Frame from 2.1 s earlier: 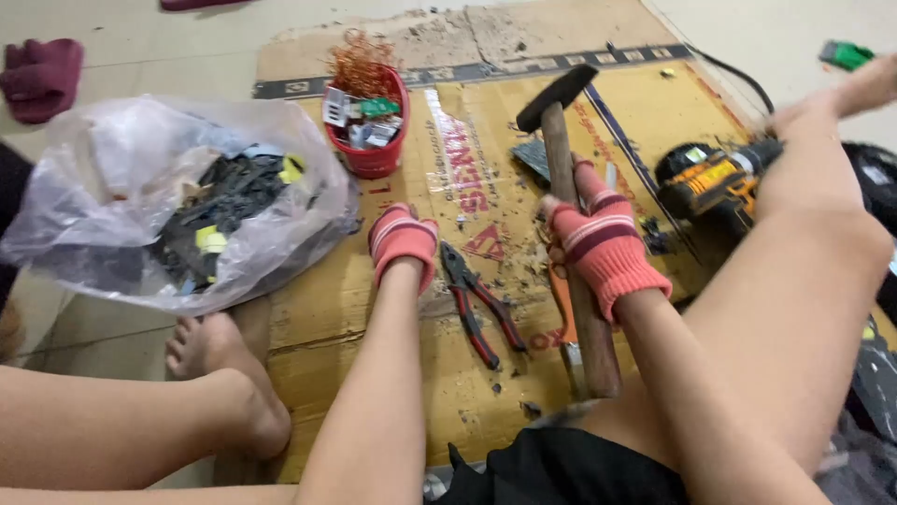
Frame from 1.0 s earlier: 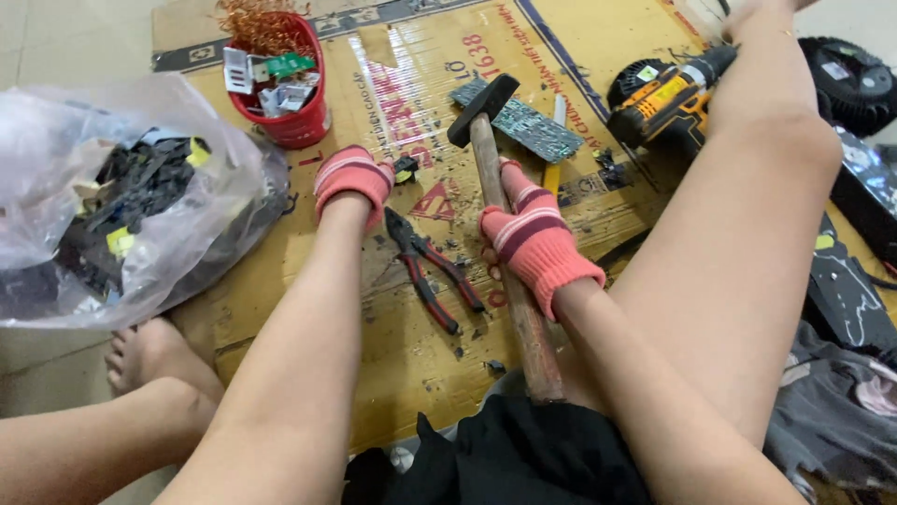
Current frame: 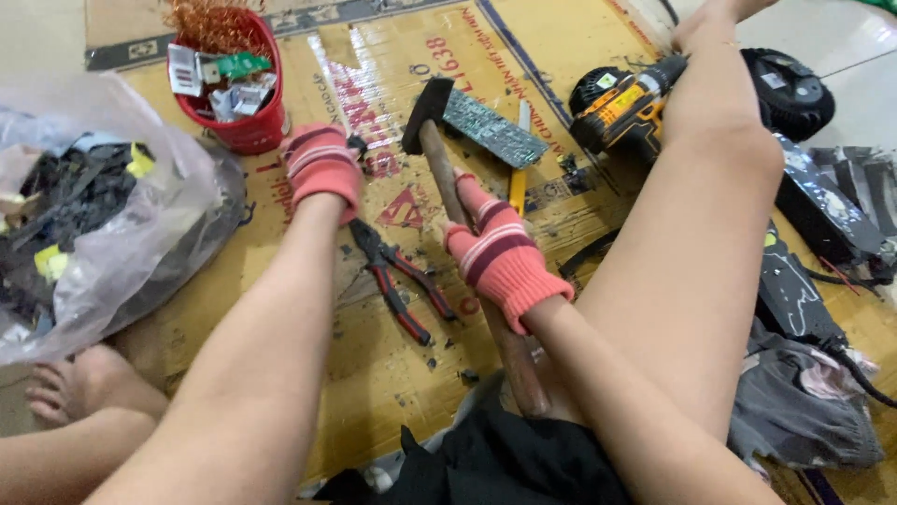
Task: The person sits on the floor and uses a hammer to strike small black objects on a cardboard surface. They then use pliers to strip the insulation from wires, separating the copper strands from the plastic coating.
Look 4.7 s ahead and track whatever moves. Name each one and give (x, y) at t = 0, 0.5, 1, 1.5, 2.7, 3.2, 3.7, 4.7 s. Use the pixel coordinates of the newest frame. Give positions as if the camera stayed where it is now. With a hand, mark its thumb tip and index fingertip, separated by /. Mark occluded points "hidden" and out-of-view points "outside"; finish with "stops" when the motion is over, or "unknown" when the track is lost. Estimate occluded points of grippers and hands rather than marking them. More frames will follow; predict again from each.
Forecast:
wooden-handled hammer: (457, 210) (393, 107) (416, 204) (449, 208) (382, 89) (452, 175) (407, 106) (433, 220)
small black transformer with yellow tape: (356, 146) (340, 152) (340, 152) (356, 147) (306, 149) (347, 149) (312, 195) (312, 195)
left hand: (354, 135)/(349, 141) (265, 159)/(274, 164) (290, 185)/(288, 183) (375, 177)/(350, 159) (298, 186)/(286, 184) (338, 171)/(321, 151) (319, 190)/(299, 174) (340, 196)/(336, 190)
right hand: (445, 224)/(449, 172) (373, 16)/outside (410, 206)/(413, 168) (431, 222)/(431, 178) (362, 25)/outside (440, 183)/(443, 141) (389, 91)/(375, 78) (429, 223)/(424, 183)

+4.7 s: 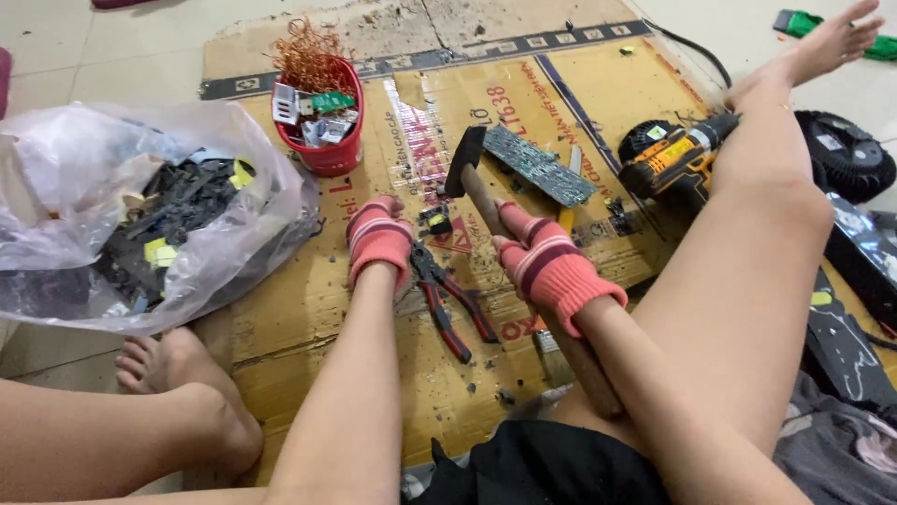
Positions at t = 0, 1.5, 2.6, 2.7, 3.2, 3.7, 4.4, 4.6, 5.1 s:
wooden-handled hammer: (506, 238) (549, 384) stops
small black transformer with yellow tape: (437, 222) (452, 190) (427, 218) (435, 220) (437, 209) (429, 205) (398, 210) (413, 214) (437, 223)
left hand: (405, 217)/(401, 211) (444, 180)/(436, 165) (418, 168)/(416, 195) (441, 183)/(431, 183) (438, 198)/(445, 185) (439, 190)/(447, 164) (411, 200)/(408, 181) (429, 219)/(430, 180) (451, 227)/(453, 200)
right hand: (497, 243)/(492, 208) (436, 187)/(454, 188) (441, 219)/(434, 176) (439, 219)/(439, 171) (450, 204)/(462, 198) (473, 184)/(475, 189) (426, 231)/(428, 211) (433, 206)/(442, 180) (462, 204)/(459, 222)

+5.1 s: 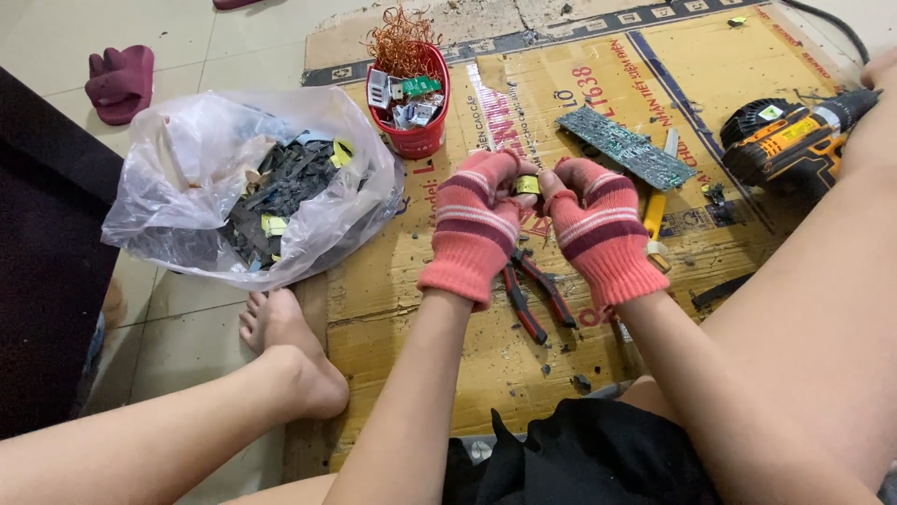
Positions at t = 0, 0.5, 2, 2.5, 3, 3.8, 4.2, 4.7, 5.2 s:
wooden-handled hammer: (614, 348) (614, 348) (523, 199) (508, 184) (479, 170) (587, 221) (599, 203) (616, 184) (595, 203)
small black transformer with yellow tape: (527, 185) (519, 173) (473, 154) (473, 154) (473, 154) (473, 154) (473, 154) (477, 167) (481, 178)
left hand: (532, 198)/(536, 171) (526, 187)/(517, 152) (430, 224)/(418, 214) (430, 215)/(422, 205) (429, 194)/(423, 192) (439, 216)/(434, 210) (472, 139)/(460, 141) (477, 96)/(474, 106) (461, 184)/(459, 175)
right hand: (544, 175)/(541, 193) (538, 178)/(542, 154) (519, 183)/(525, 174) (531, 161)/(524, 181) (582, 116)/(567, 61) (571, 232)/(588, 203) (579, 230)/(573, 209) (590, 220)/(604, 194) (567, 211)/(584, 186)

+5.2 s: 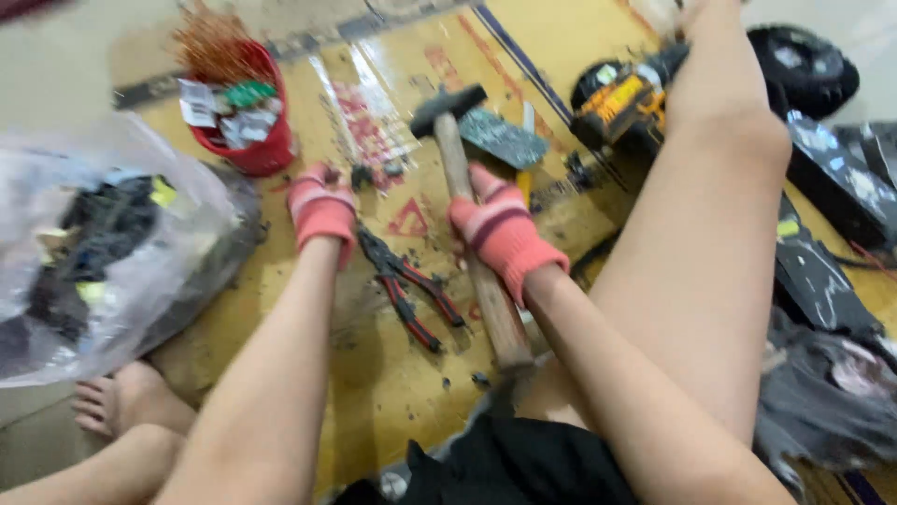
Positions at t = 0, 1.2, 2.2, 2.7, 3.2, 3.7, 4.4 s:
wooden-handled hammer: (464, 199) (441, 204) (428, 216) (395, 40) (420, 227) (419, 21) (491, 192)
small black transformer with yellow tape: (360, 177) (336, 165) (329, 186) (329, 186) (329, 186) (329, 186) (372, 159)
left hand: (347, 181)/(343, 171) (350, 178)/(332, 161) (336, 200)/(296, 173) (278, 260)/(258, 248) (277, 258)/(266, 252) (299, 251)/(294, 246) (388, 169)/(375, 147)
right hand: (452, 201)/(467, 170) (440, 221)/(446, 185) (420, 235)/(423, 197) outside (419, 238)/(407, 212) outside (481, 201)/(490, 160)

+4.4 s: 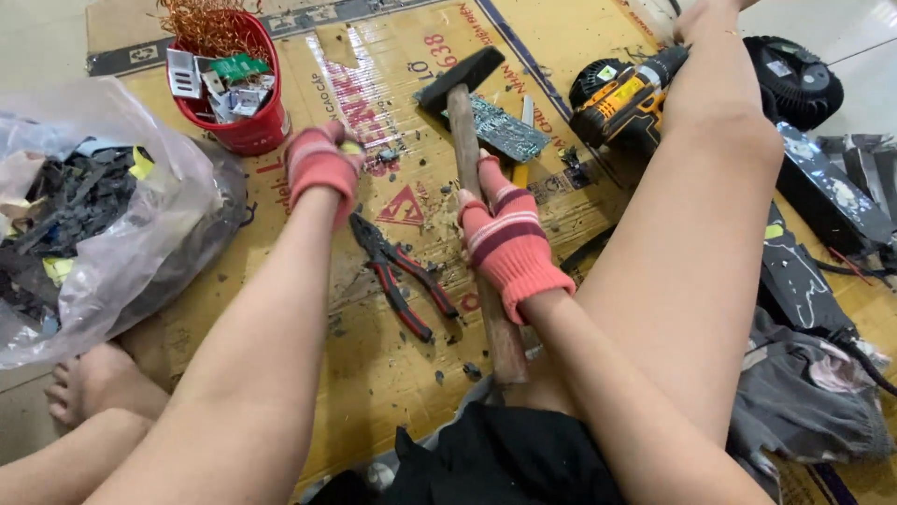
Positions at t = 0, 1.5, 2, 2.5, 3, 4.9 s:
wooden-handled hammer: (471, 185) (410, 225) (395, 230) (399, 228) (399, 228) (273, 66)
small black transformer with yellow tape: (350, 149) (316, 181) (317, 188) (321, 178) (320, 179) (281, 230)
left hand: (368, 160)/(354, 138) (331, 186)/(316, 177) (319, 207)/(310, 190) (329, 179)/(323, 177) (334, 188)/(321, 171) (238, 254)/(227, 250)
right hand: (461, 193)/(471, 153) (410, 232)/(418, 195) (397, 239)/(405, 198) (403, 242)/(411, 202) (399, 243)/(407, 204) (329, 80)/outside

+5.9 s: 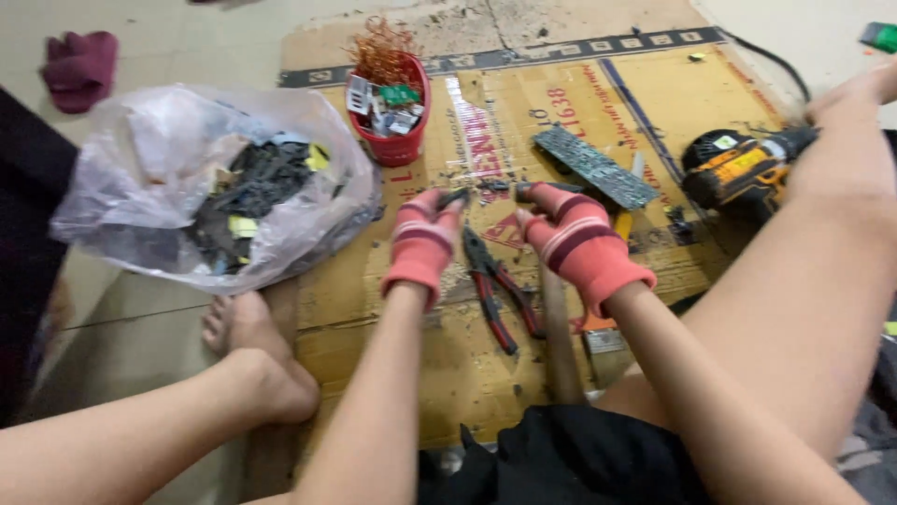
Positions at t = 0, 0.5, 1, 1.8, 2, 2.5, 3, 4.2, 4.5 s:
small black transformer with yellow tape: (453, 198) (510, 211) (509, 213) (501, 211) (505, 207) (523, 209) (508, 202) (504, 200) (477, 192)
left hand: (463, 202)/(457, 196) (523, 221)/(504, 187) (499, 184)/(491, 185) (485, 175)/(486, 177) (487, 175)/(486, 176) (515, 218)/(522, 182) (514, 225)/(507, 188) (520, 217)/(509, 179) (499, 206)/(490, 166)
right hand: (533, 222)/(523, 200) (527, 213)/(516, 211) (537, 191)/(510, 207) (524, 196)/(488, 207) (529, 194)/(490, 200) (542, 207)/(512, 205) (536, 195)/(515, 194) (544, 194)/(541, 187) (550, 191)/(552, 204)

